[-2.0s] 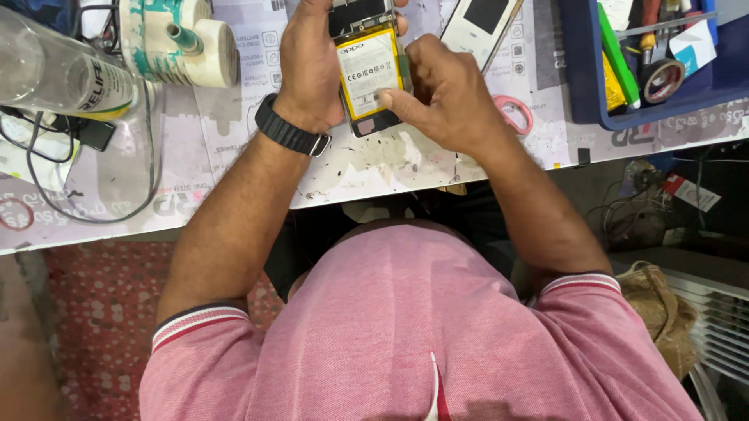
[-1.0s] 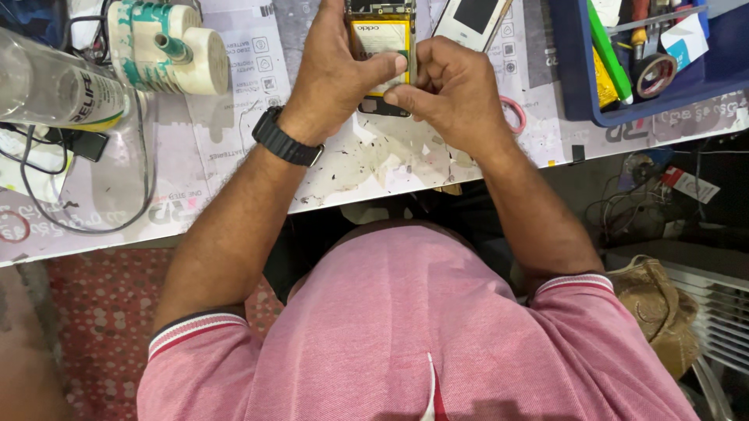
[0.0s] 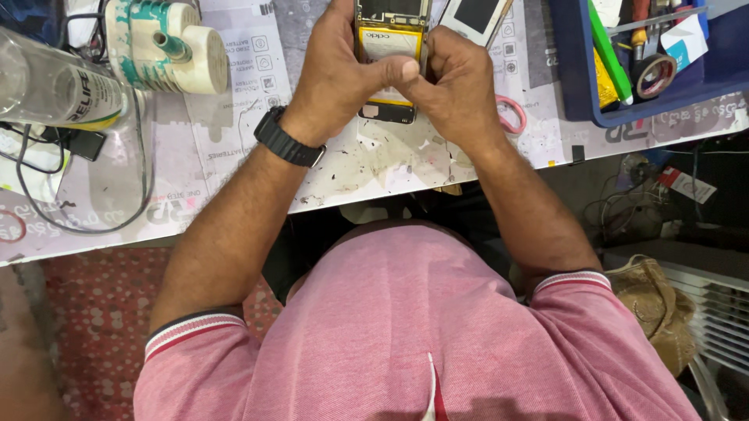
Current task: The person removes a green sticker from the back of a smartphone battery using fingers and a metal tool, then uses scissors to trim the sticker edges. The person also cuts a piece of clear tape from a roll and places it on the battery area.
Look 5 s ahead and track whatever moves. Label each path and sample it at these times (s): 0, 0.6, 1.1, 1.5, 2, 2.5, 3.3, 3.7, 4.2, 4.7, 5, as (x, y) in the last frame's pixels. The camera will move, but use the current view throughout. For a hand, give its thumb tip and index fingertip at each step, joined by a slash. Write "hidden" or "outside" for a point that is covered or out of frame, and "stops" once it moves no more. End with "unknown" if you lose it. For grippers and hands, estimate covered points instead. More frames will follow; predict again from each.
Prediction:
opened smartphone with yellow-edged battery: (391, 42) (387, 50) (388, 47) (377, 47) (345, 7) (351, 4) (359, 5) (357, 4) (367, 11) stops
pink-handled scissors: (499, 105) (499, 105) (499, 105) (497, 108) (592, 157) (457, 96) (456, 91) (456, 90) (450, 81) (454, 79) (443, 77)
left hand: (414, 66)/(393, 11) (404, 66)/(395, 25) (402, 65)/(406, 41) (397, 51)/(392, 47) (367, 22)/outside (380, 25)/outside (381, 27)/outside (381, 25)/outside (389, 34)/(392, 0) stops
right hand: (391, 66)/(413, 72) (415, 85)/(413, 65) (434, 75)/(439, 58) (497, 135)/(505, 123) (543, 149)/(592, 100) (436, 135)/(472, 86) (437, 127)/(469, 85) (440, 119)/(469, 90) (431, 121)/(467, 89) (435, 105)/(463, 93) (417, 121)/(463, 81)

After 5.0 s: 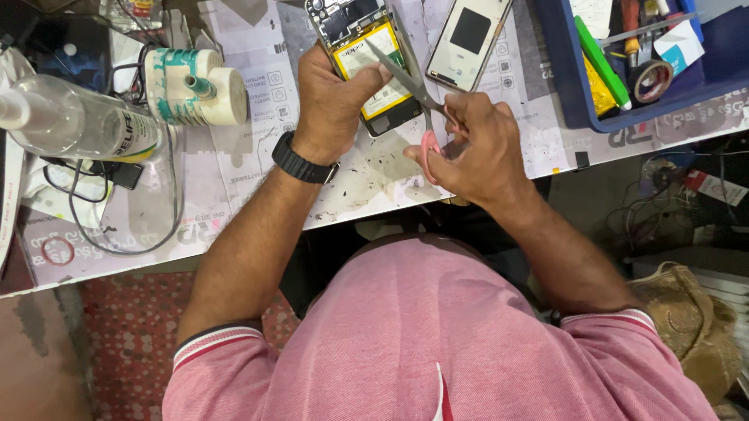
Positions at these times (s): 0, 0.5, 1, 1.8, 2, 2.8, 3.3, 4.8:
opened smartphone with yellow-edged battery: (363, 54) (374, 63) (376, 62) (310, 34) (288, 28) (343, 65) (361, 64) (378, 82)
pink-handled scissors: (426, 103) (429, 90) (429, 92) (438, 134) (428, 127) (438, 145) (428, 146) (428, 146)
left hand: (384, 69)/(385, 42) (391, 77)/(393, 48) (392, 78)/(393, 51) (338, 41)/(326, 24) (313, 29)/(293, 22) (356, 91)/(362, 45) (379, 85)/(376, 45) (390, 94)/(390, 81)
right hand: (415, 144)/(452, 106) (421, 126)/(451, 96) (426, 124)/(451, 98) (430, 175)/(461, 144) (432, 159)/(456, 127) (450, 161)/(465, 151) (435, 119)/(446, 113) (423, 108)/(412, 115)

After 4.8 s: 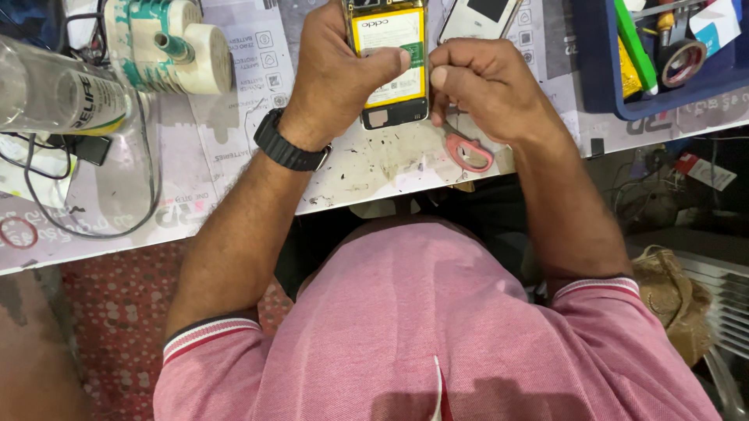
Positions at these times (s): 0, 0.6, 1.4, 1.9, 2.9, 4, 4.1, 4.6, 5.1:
opened smartphone with yellow-edged battery: (387, 40) (377, 31) (359, 11) (362, 6) (366, 12) (364, 9) (363, 7) (370, 13) (371, 18)
pink-handled scissors: (447, 126) (434, 117) (579, 104) (468, 84) (465, 89) (486, 86) (482, 85) (462, 90) (463, 92)
left hand: (401, 55)/(402, 39) (396, 38)/(391, 35) (376, 28)/(377, 2) (387, 19)/outside (383, 27)/outside (380, 22)/outside (380, 20)/outside (389, 31)/outside (389, 37)/outside
right hand: (437, 74)/(423, 81) (459, 140)/(470, 113) (571, 146)/(623, 93) (463, 129)/(494, 86) (459, 126)/(487, 88) (458, 132)/(491, 85) (454, 139)/(494, 85) (457, 132)/(484, 87) (453, 130)/(481, 92)

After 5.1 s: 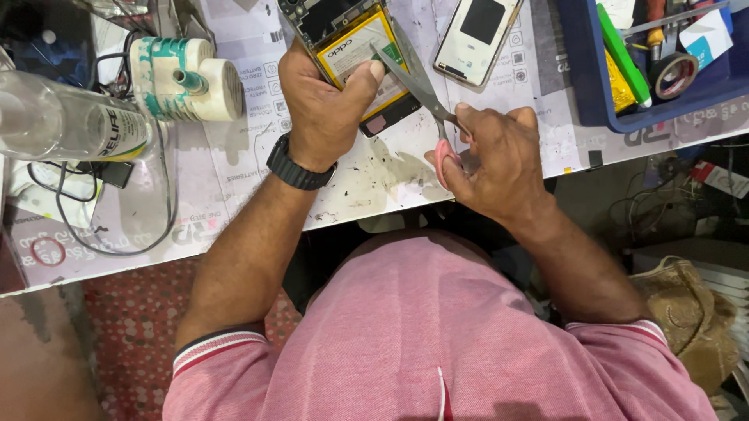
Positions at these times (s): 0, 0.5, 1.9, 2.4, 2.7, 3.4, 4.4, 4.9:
opened smartphone with yellow-edged battery: (355, 49) (353, 49) (368, 50) stops
pink-handled scissors: (439, 112) (439, 114) (433, 87) stops
left hand: (373, 65)/(366, 31) (373, 65)/(365, 33) (385, 74)/(382, 39) (387, 72)/(383, 39) stops
right hand: (440, 147)/(461, 111) (440, 146)/(461, 113) (428, 140)/(459, 86) (432, 125)/(463, 81) (433, 118)/(464, 78) (432, 116)/(462, 79) (427, 118)/(457, 80) (428, 117)/(451, 83)

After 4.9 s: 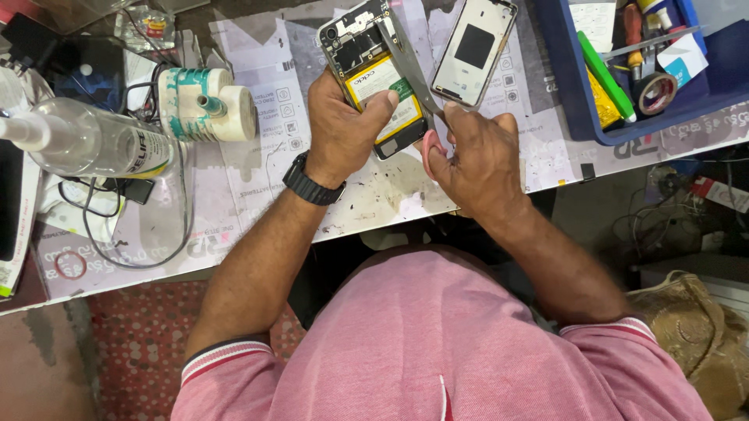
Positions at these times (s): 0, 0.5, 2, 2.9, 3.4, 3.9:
opened smartphone with yellow-edged battery: (374, 77) (374, 77) (328, 49) (396, 94) (398, 107) (398, 104)
pink-handled scissors: (428, 105) (459, 102) (550, 130) stops
left hand: (388, 93)/(388, 68) (389, 94)/(386, 64) (332, 59)/(317, 57) (386, 111)/(394, 80) (388, 120)/(398, 90) (382, 117)/(397, 90)
right hand: (427, 137)/(446, 106) (437, 147)/(464, 109) unknown

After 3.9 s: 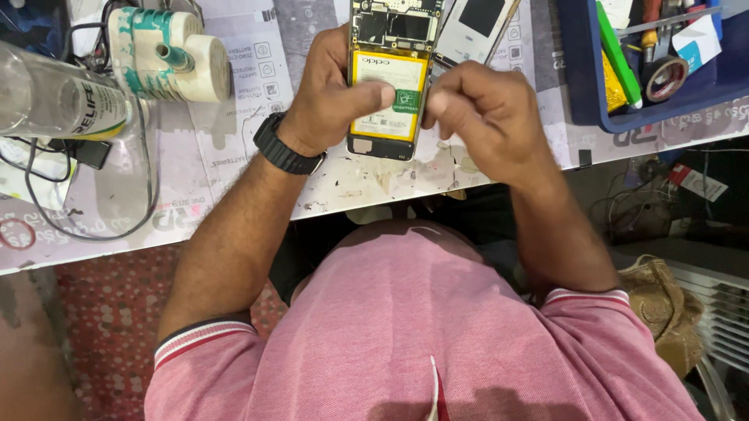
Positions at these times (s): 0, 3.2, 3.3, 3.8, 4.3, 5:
roll of clear tape: hidden hidden hidden (157, 259) (395, 145) (416, 132)
left hand: (385, 91)/(403, 61) outside outside (124, 339)/(144, 312) (361, 195)/(346, 135) (421, 183)/(417, 156)
right hand: (434, 104)/(433, 105) (427, 118)/(435, 111) (429, 112)/(439, 105) (426, 165)/(448, 135) (416, 160)/(416, 135) (405, 176)/(421, 167)

